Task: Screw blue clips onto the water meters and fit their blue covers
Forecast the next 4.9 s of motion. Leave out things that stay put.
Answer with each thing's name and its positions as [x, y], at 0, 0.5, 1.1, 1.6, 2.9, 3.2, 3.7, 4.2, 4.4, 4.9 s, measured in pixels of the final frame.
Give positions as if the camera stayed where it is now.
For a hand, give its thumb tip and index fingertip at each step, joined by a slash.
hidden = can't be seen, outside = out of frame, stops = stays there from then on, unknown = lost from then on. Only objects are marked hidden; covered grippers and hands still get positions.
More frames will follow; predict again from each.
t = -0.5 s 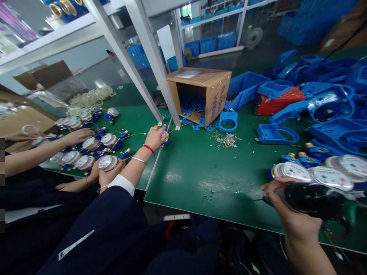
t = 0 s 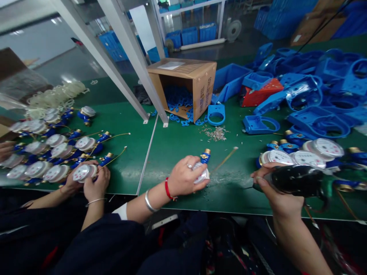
black and silver electric screwdriver: [294, 180] [297, 181] [301, 182] [307, 180] hidden [277, 142] [254, 138] [283, 140] [285, 140] [274, 134]
blue water meter with white dial: [200, 173] [222, 179] stops
small blue clip: hidden hidden [186, 124] [226, 162] [224, 160] stops
left hand: [207, 182]/[207, 167] [224, 166]/[220, 146] [195, 125]/[194, 121] [227, 158]/[229, 158] [219, 147]/[218, 149] [218, 149]/[217, 157] [216, 150]/[219, 159] [225, 163]/[228, 158] stops
right hand: [256, 178]/[265, 167] [260, 178]/[269, 167] [261, 176]/[270, 166] [263, 177]/[273, 165] unknown

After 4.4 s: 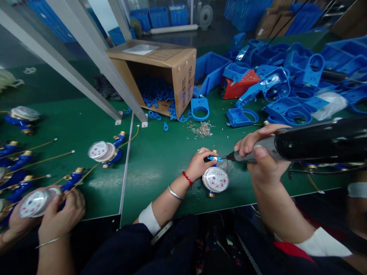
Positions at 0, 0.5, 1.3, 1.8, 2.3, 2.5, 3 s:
black and silver electric screwdriver: [295, 144] [279, 136] [297, 143] [356, 165] [362, 156] [359, 153] [334, 154]
left hand: [217, 162]/[219, 156] [217, 162]/[219, 157] [212, 156]/[213, 150] [197, 136]/[199, 137] [214, 153]/[214, 153] [214, 153]/[214, 157] [214, 152]/[218, 153]
right hand: [253, 149]/[264, 133] [238, 145]/[247, 133] [253, 152]/[261, 130] [293, 167]/[315, 141] [322, 158]/[339, 128] [323, 157]/[335, 128] [300, 158]/[312, 131]

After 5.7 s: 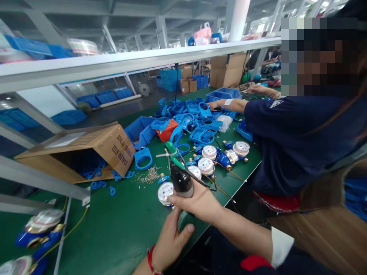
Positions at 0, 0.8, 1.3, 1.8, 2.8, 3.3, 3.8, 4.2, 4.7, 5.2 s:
black and silver electric screwdriver: [181, 177] [105, 204] [108, 206] stops
blue water meter with white dial: [166, 193] [166, 193] [166, 193] [171, 194] [170, 193] [174, 210] [170, 215] stops
left hand: [190, 220]/[188, 200] [117, 213]/[113, 219] [138, 201]/[132, 194] [176, 191]/[176, 181] [174, 189]/[175, 179] [181, 209]/[181, 197] [159, 215]/[163, 206] [151, 210]/[156, 207] [154, 211]/[159, 201] [165, 208]/[169, 198]
right hand: [168, 200]/[172, 183] [230, 154]/[225, 152] [222, 150]/[219, 146] [201, 171]/[197, 163] unknown

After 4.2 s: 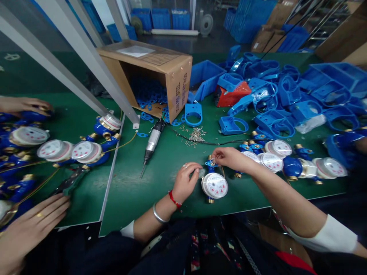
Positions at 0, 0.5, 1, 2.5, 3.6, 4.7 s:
left hand: [199, 170]/[203, 170] [201, 172]/[208, 167] [211, 175]/[218, 169] [208, 174]/[219, 168] [218, 190]/[225, 175] [256, 149]/[255, 149]
right hand: [216, 162]/[213, 161] [216, 162]/[213, 161] [221, 156]/[219, 156] [260, 138]/[258, 141] [243, 163]/[243, 149] [276, 191]/[275, 181]

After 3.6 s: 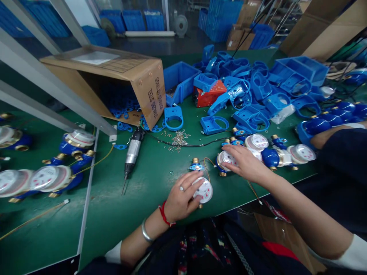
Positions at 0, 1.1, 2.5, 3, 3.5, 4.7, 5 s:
blue plastic meter cover with ring: [214, 125] [214, 125] [197, 130] [165, 170] [199, 159] [198, 168] [194, 167]
left hand: [201, 197]/[206, 181] [236, 146]/[236, 146] [189, 139]/[195, 136] [162, 175]/[165, 169] [190, 156]/[191, 157] [197, 160]/[200, 159] [195, 154]/[198, 148]
right hand: [224, 163]/[223, 149] [256, 186]/[254, 178] [214, 177]/[210, 178] [220, 174]/[213, 165] unknown

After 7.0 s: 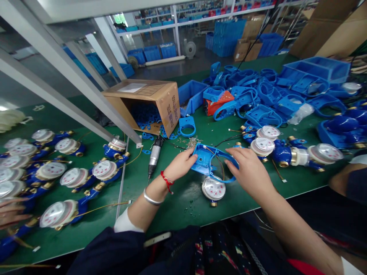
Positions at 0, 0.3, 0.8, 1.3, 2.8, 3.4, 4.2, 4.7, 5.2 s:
blue water meter with white dial: [243, 160] [243, 160] [243, 160] [243, 160] [244, 160] [234, 172] [235, 175] stops
blue water meter with white dial: [213, 187] [213, 187] [213, 187] [214, 186] [183, 165] [174, 169] [177, 169] stops
blue plastic meter cover with ring: [213, 163] [216, 172] [215, 174] [213, 171] [199, 161] [191, 162] [195, 165] stops
blue plastic meter cover with ring: [187, 126] [187, 126] [187, 126] [187, 126] [187, 126] [187, 126] [208, 127] [227, 128] [231, 151]
left hand: [199, 156]/[203, 150] [209, 158]/[216, 154] [207, 160]/[200, 146] [203, 163]/[203, 150] [189, 173]/[184, 153] [188, 172]/[187, 158] unknown
right hand: [227, 162]/[225, 154] [231, 170]/[228, 168] [227, 180]/[225, 172] [221, 170]/[222, 157] [240, 168]/[244, 153] [229, 177]/[236, 158] [275, 171]/[265, 166] [251, 161]/[243, 159] unknown

